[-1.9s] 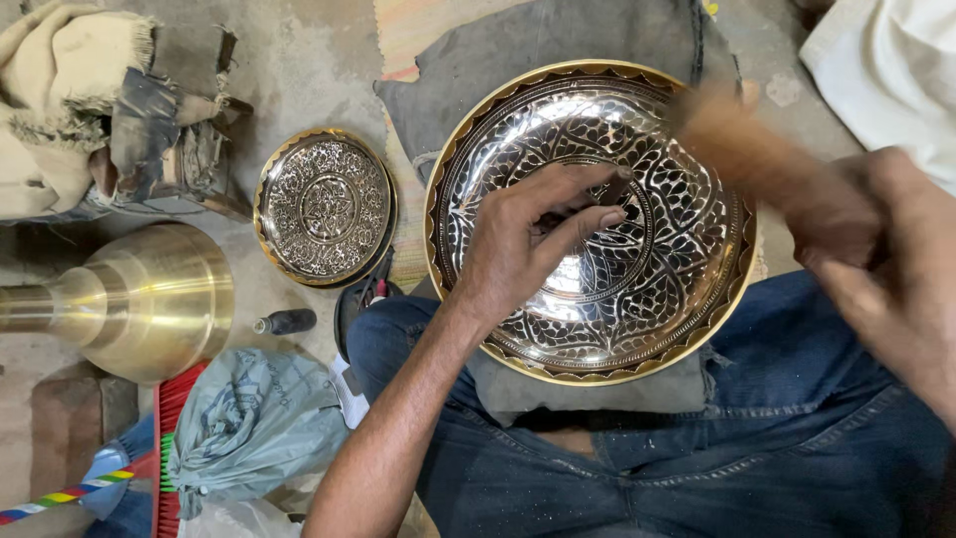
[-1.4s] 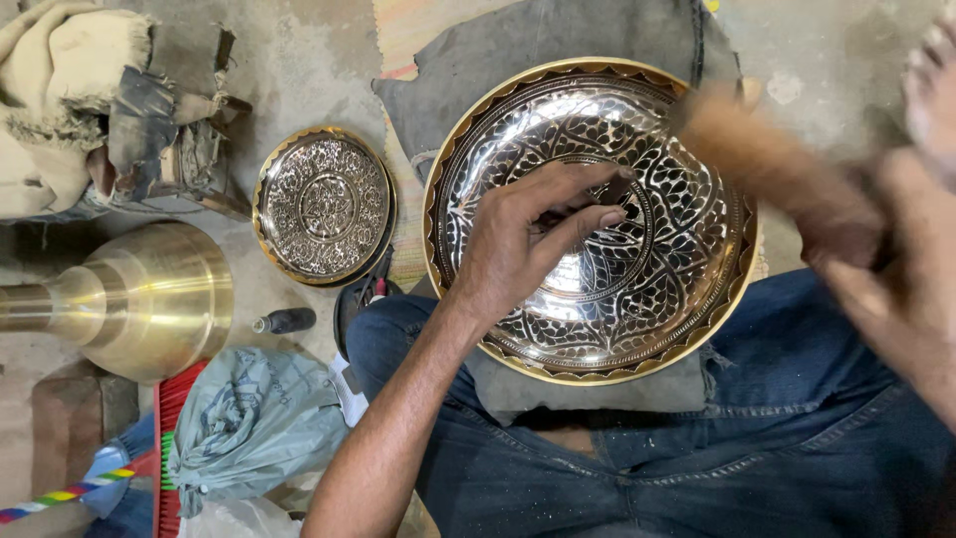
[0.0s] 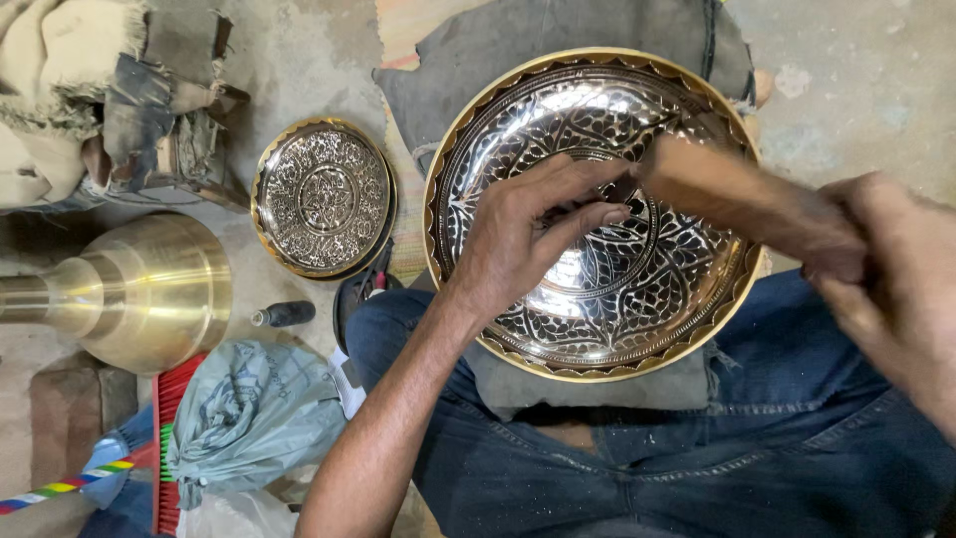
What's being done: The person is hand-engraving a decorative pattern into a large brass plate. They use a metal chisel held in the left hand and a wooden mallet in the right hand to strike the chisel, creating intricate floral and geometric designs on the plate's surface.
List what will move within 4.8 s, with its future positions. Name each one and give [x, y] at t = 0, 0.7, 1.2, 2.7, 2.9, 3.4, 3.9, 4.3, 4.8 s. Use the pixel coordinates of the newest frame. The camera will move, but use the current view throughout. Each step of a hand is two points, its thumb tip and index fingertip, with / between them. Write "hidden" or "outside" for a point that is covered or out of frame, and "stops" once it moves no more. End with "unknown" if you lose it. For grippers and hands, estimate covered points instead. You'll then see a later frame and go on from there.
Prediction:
large engraved brass plate: [593, 215] [593, 215] [593, 215] [629, 224] [625, 230] stops
wooden mallet stick: [751, 206] [790, 184] [754, 225] [835, 232] [781, 279] [724, 167] [688, 124] [711, 68] [689, 142]
small metal chisel: [626, 182] [631, 185] [629, 197] [542, 150] [555, 167] [592, 201] stops
left hand: [612, 219]/[624, 171] [618, 226]/[635, 175] [617, 230]/[637, 177] [546, 187]/[536, 138] [571, 193]/[557, 149] [606, 222]/[585, 185] stops
right hand: [820, 272]/[827, 218] [797, 266]/[825, 211] [822, 275]/[836, 233] [752, 307]/[780, 252] [747, 340]/[774, 299] [808, 223]/[797, 140] [763, 132]/[758, 70] [777, 154]/[774, 86] [766, 162]/[775, 93]

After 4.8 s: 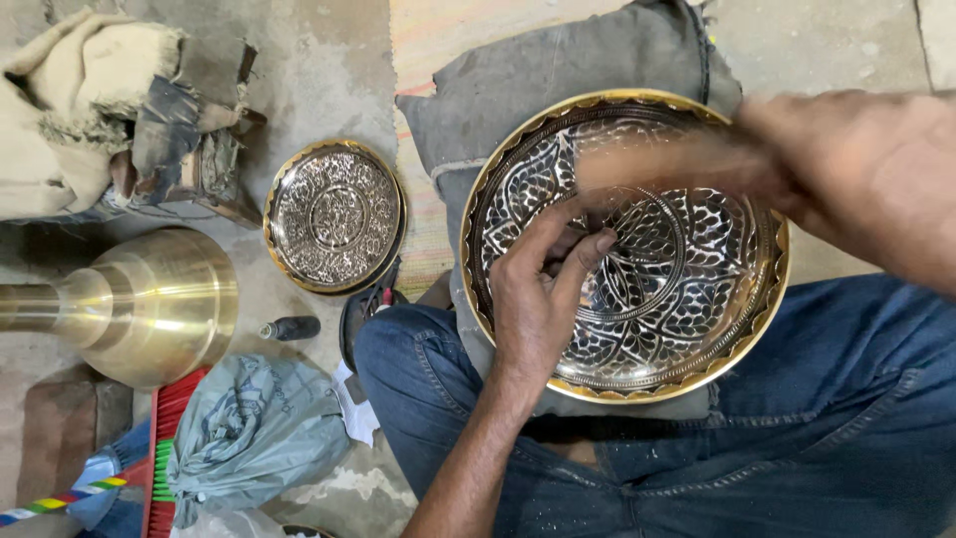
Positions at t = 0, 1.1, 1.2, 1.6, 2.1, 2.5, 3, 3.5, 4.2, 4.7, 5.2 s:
wooden mallet stick: [687, 169] [689, 159] [694, 188] [689, 191] [703, 180] [705, 177] [711, 169] [792, 103] [739, 144] [712, 191] [713, 206]
small metal chisel: [593, 218] [596, 219] [596, 228] [596, 229] [595, 223] [595, 228] [598, 227] [597, 229] [599, 232] [599, 232] [600, 240]
left hand: [606, 243]/[590, 203] [606, 246]/[590, 206] [604, 243]/[593, 205] [607, 246]/[595, 212] [606, 254]/[590, 212] [603, 258]/[593, 218] [607, 261]/[594, 218] [600, 259]/[595, 220] [602, 261]/[594, 222] [598, 259]/[590, 216] [598, 264]/[595, 224]
right hand: [759, 188]/[765, 126] [760, 211]/[773, 159] [759, 211]/[770, 160] [755, 210]/[761, 159] [780, 238]/[780, 183] [775, 227]/[764, 160] [772, 243]/[769, 184] [760, 184]/[772, 169] [789, 238]/[777, 174] [779, 259]/[777, 200] [785, 254]/[774, 187]

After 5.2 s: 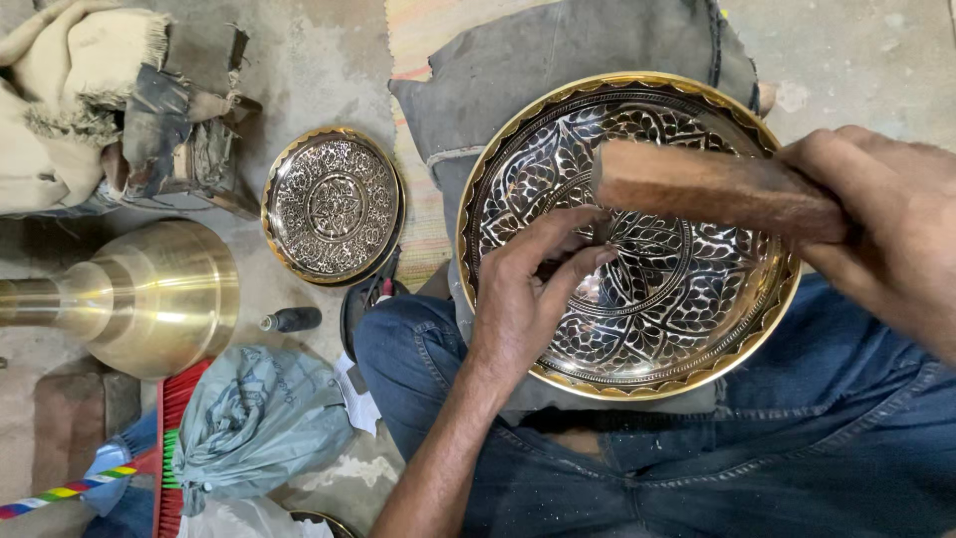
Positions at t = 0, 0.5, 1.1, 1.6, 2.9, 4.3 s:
wooden mallet stick: [720, 191] [708, 193] [722, 172] [774, 115] [714, 207] [707, 193]
small metal chisel: [602, 229] [599, 228] [598, 231] [595, 230] [596, 235] [586, 242]
left hand: [600, 254]/[597, 212] [596, 258]/[590, 216] [598, 259]/[590, 219] [596, 262]/[586, 221] [595, 265]/[590, 222] [588, 271]/[580, 229]
right hand: [794, 241]/[785, 171] [788, 229]/[781, 162] [781, 243]/[780, 187] [793, 174]/[811, 112] [782, 284]/[776, 213] [771, 276]/[764, 213]

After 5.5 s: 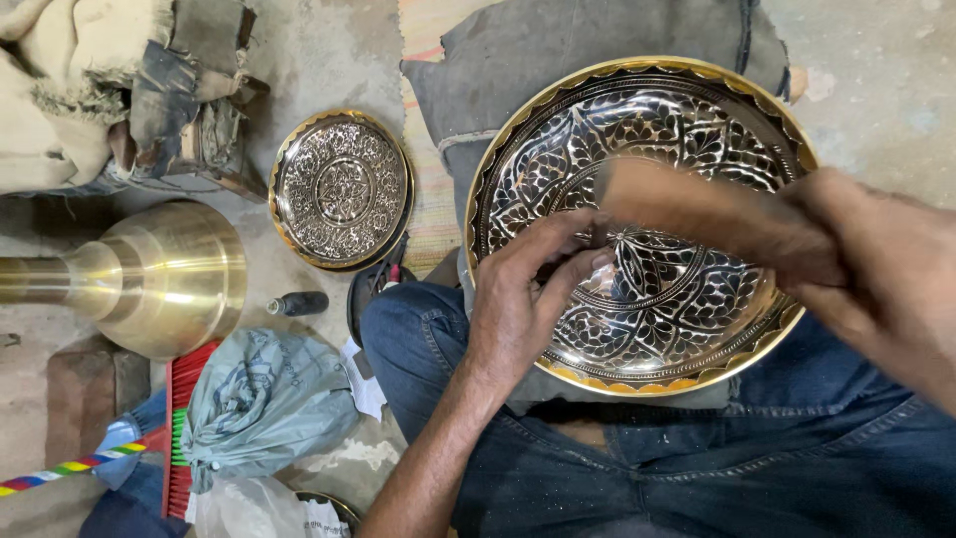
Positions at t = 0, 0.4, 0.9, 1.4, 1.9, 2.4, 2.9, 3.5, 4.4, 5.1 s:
wooden mallet stick: [721, 220] [724, 225] [710, 232] [710, 199] [705, 231] [701, 210] [718, 232] [735, 168] [700, 231] [709, 234]
right hand: [785, 284]/[775, 211] [800, 292]/[794, 229] [788, 290]/[786, 229] [785, 279]/[781, 208] [785, 275]/[784, 239] [775, 270]/[777, 213] [792, 272]/[787, 217] [792, 257]/[788, 183] [794, 277]/[790, 215] [784, 271]/[778, 221]

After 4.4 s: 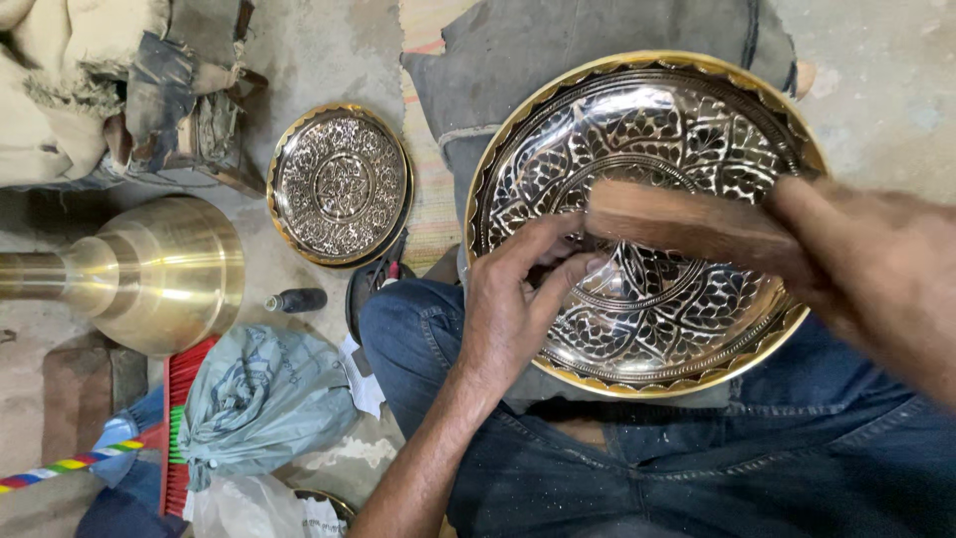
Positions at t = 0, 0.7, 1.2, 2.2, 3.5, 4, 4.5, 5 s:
large engraved brass plate: [647, 224] [647, 224] [647, 224] [621, 223] [642, 202] stops
wooden mallet stick: [702, 229] [712, 232] [718, 232] [842, 180] [744, 183] [698, 140] [696, 181] [696, 179]
small metal chisel: [590, 241] [592, 240] [593, 241] [602, 243] [602, 225] [598, 224] [599, 230] [599, 232]
left hand: [587, 262]/[581, 215] [589, 265]/[583, 220] [588, 264]/[582, 219] [620, 265]/[603, 230] [615, 246]/[597, 210] [609, 248]/[594, 214] [604, 247]/[591, 224] [611, 251]/[592, 222]
right hand: [797, 276]/[794, 213] [787, 270]/[782, 219] [796, 296]/[789, 236] [777, 258]/[811, 230] [810, 233]/[818, 149] [783, 186]/[766, 114] [770, 192]/[779, 131] [778, 203]/[776, 141]

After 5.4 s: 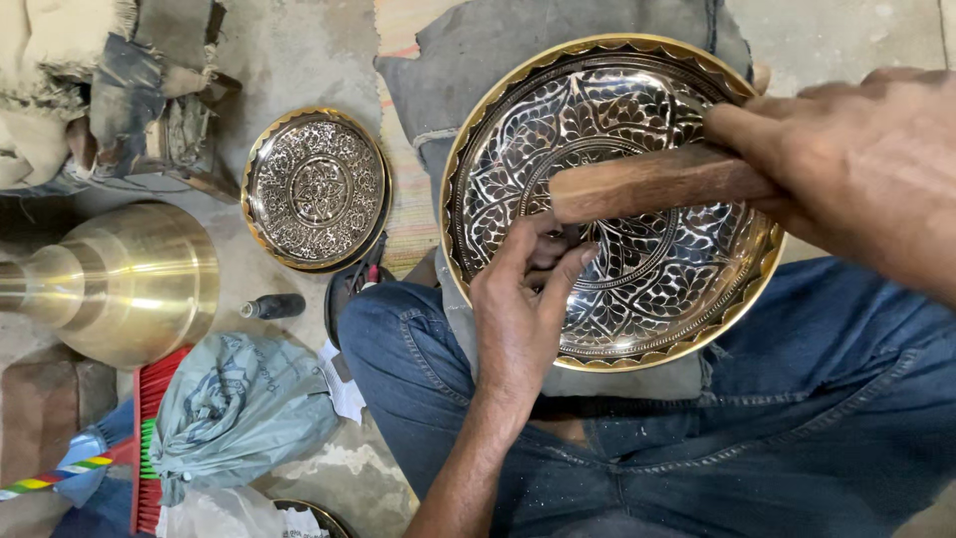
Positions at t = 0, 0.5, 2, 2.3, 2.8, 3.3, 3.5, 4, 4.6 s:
wooden mallet stick: [665, 182] [663, 184] [671, 187] [668, 191] [663, 190] [666, 144] [666, 163] [674, 141] [671, 191]
right hand: [731, 194]/[739, 150] [728, 195]/[730, 133] [746, 205]/[737, 144] [743, 207]/[735, 154] [734, 206]/[732, 148] [734, 208]/[740, 159] [729, 207]/[750, 171] [746, 205]/[745, 148] [747, 212]/[748, 156]

